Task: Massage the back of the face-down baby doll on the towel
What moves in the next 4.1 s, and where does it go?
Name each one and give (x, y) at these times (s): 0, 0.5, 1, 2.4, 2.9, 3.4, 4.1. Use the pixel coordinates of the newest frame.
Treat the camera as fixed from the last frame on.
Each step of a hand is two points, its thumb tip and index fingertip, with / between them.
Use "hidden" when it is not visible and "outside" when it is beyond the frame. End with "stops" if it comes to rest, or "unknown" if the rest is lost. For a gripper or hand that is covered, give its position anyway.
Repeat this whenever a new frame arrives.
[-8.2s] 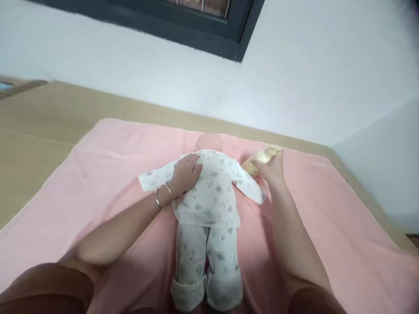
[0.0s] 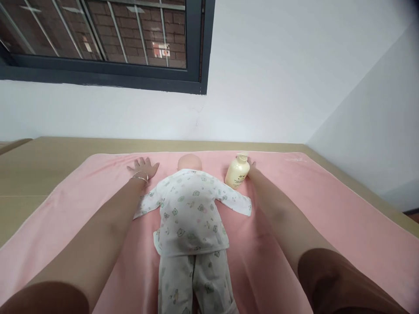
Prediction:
left hand: (158, 162)/(147, 159) (159, 162)/(148, 158) (146, 166)/(145, 159) (37, 285)/(28, 264) unknown

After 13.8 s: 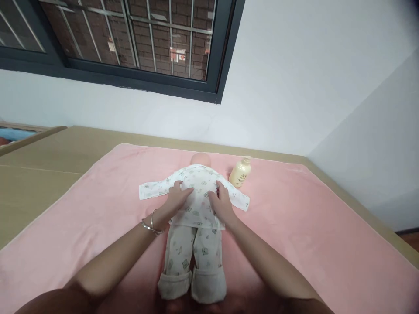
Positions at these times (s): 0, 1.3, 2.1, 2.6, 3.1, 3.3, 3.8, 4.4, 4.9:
left hand: (191, 187)/(183, 183) (210, 166)/(213, 156) (241, 193)/(232, 160) (211, 177)/(213, 160) (201, 176)/(204, 168) (202, 178)/(203, 171) (200, 178)/(203, 171) (200, 178)/(202, 172) (202, 175)/(200, 169)
right hand: (210, 191)/(216, 181) (211, 172)/(208, 158) (236, 178)/(224, 154) (207, 188)/(208, 161) (206, 185)/(205, 174) (212, 179)/(215, 171) (211, 176)/(212, 168) (207, 184)/(206, 174) (208, 182)/(212, 172)

